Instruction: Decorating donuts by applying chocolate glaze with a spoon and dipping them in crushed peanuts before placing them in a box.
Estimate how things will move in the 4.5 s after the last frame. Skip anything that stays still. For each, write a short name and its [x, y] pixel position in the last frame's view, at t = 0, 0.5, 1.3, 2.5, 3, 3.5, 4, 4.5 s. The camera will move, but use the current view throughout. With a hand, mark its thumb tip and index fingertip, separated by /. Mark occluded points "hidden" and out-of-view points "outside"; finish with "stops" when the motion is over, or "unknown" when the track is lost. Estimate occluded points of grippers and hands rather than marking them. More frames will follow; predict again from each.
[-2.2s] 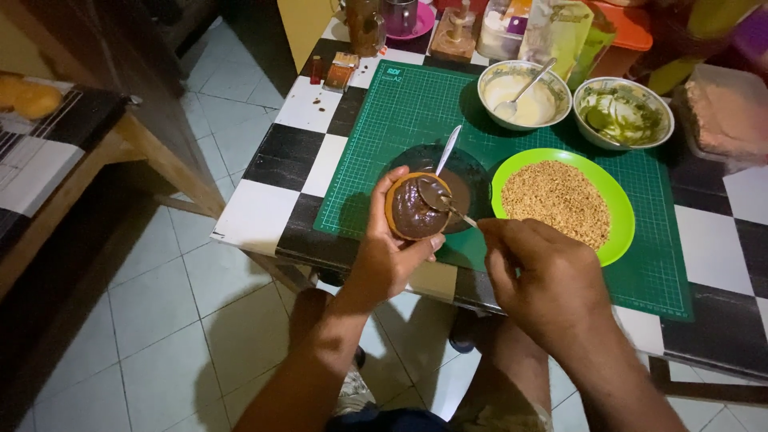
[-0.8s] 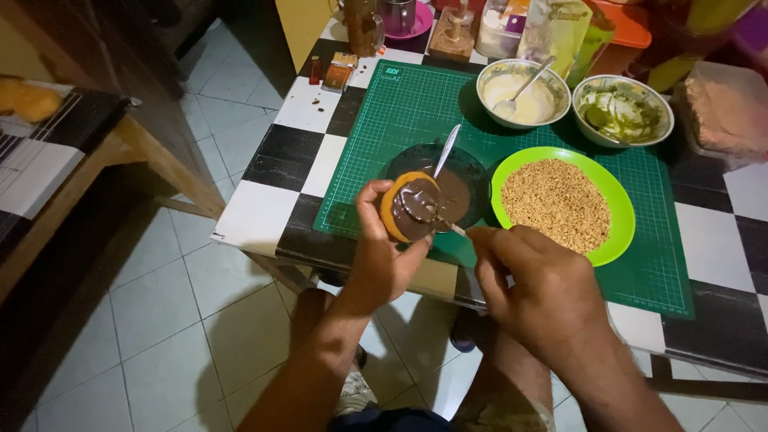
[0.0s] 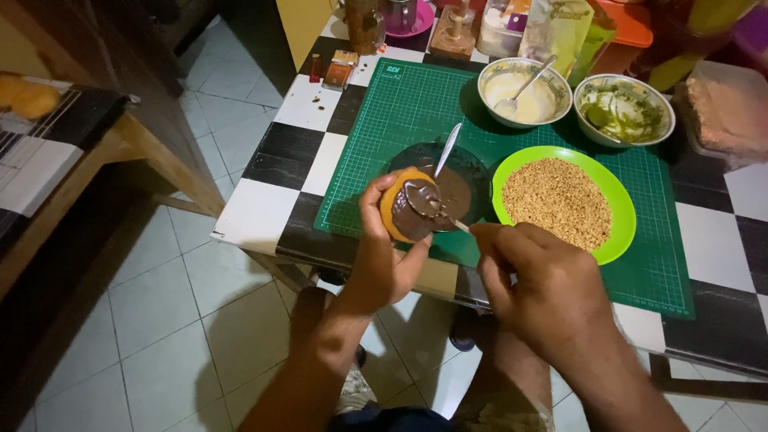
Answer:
right hand: [491, 253]/[472, 235] [489, 254]/[473, 236] [496, 250]/[478, 236] [489, 251]/[476, 235] [493, 255]/[471, 238] [495, 251]/[480, 235] [493, 265]/[477, 248] [506, 260]/[491, 244]

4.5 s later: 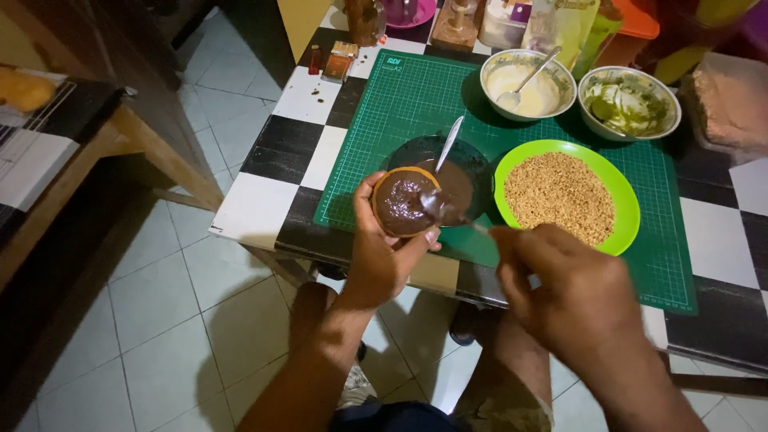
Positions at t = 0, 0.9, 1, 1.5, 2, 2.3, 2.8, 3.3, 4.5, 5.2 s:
donut with chocolate glaze: [407, 202] [446, 223] [462, 237] [524, 286] [577, 269] [590, 195] [558, 198] [556, 197] [554, 193] [608, 178]
chocolate-coated metal spoon: [468, 222] [490, 213] stops
left hand: [433, 235]/[390, 177] [468, 267]/[426, 191] [481, 286]/[441, 206] [548, 330]/[528, 245] [540, 323]/[524, 239] [448, 248]/[423, 195] [374, 210]/[344, 175] stops
right hand: [508, 257]/[493, 240] [527, 213]/[524, 198] [527, 244]/[519, 231] [552, 310]/[516, 273] [610, 287]/[580, 245] [586, 211]/[605, 190] [563, 200]/[570, 185] [548, 207]/[561, 186] [544, 209]/[561, 181] [637, 177]/[612, 167]

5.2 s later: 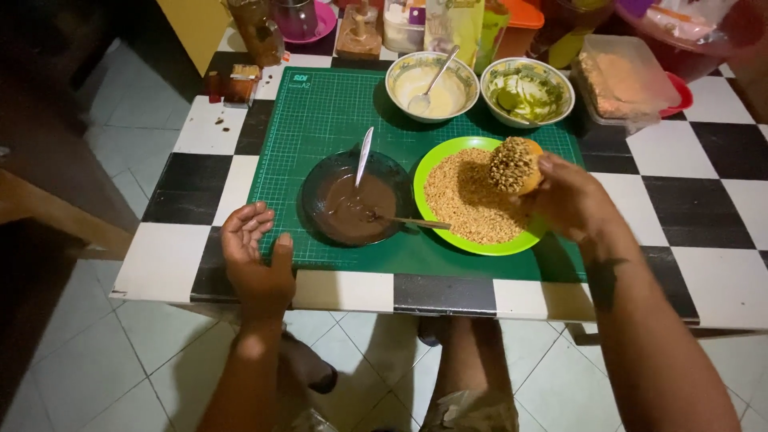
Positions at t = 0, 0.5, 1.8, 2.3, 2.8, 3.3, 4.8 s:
donut with chocolate glaze: [516, 166] [521, 171] [522, 179] [520, 171] [514, 165] [511, 168] [482, 169]
left hand: [286, 237]/[250, 210] [285, 238]/[249, 210] [282, 238]/[247, 210] [280, 235]/[246, 211] [469, 206]/[455, 198] [495, 184]/[477, 182] [375, 202]/[370, 206]
right hand: [540, 162]/[519, 155] [553, 170]/[521, 154] [538, 176]/[533, 155] [550, 171]/[520, 159] [544, 161]/[513, 148] [540, 167]/[507, 152] [494, 184]/[488, 151]

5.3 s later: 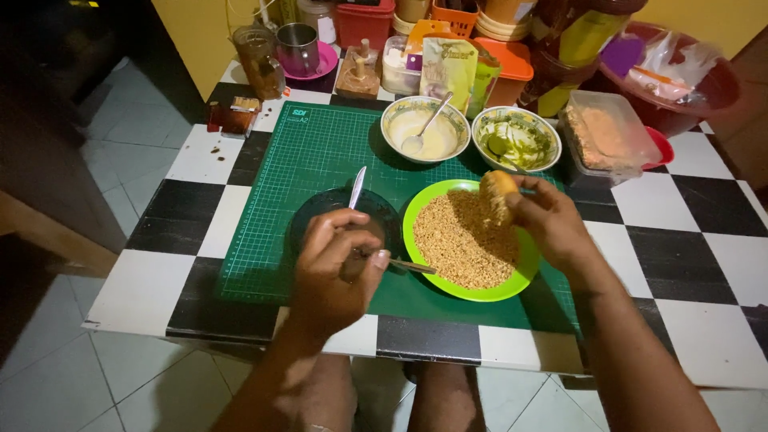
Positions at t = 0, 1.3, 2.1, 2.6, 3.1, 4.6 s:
donut with chocolate glaze: [498, 198] [476, 217] [471, 221] [469, 221] [468, 219] [473, 215]
left hand: [382, 253]/[378, 250] [452, 239]/[442, 234] [458, 239]/[441, 237] [464, 242]/[440, 239] [477, 245]/[451, 226] [454, 254]/[431, 194]
right hand: [510, 200]/[511, 182] [505, 211]/[480, 219] [498, 211]/[470, 226] [495, 216]/[471, 224] [494, 202]/[471, 215] [501, 207]/[470, 214]

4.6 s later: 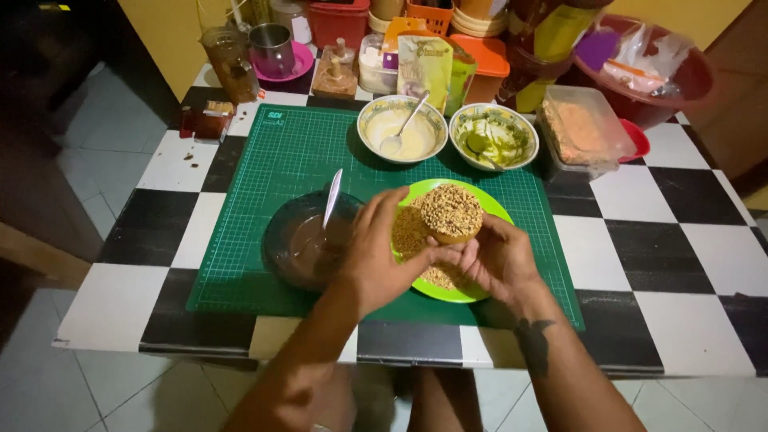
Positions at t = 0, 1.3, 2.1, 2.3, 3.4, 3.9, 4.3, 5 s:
donut with chocolate glaze: [451, 212] [619, 91] outside outside hidden hidden hidden hidden
left hand: [432, 253]/[408, 193] [615, 108]/[587, 51] outside outside unknown
right hand: [479, 204]/[449, 212] [676, 118]/[647, 123] outside outside unknown

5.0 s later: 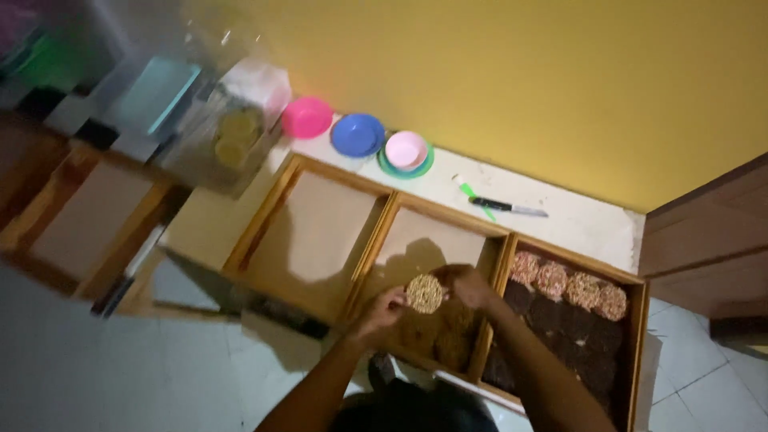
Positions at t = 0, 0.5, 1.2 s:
right hand: [443, 286]/[433, 272] [437, 279]/[429, 277] [434, 293]/[431, 295]

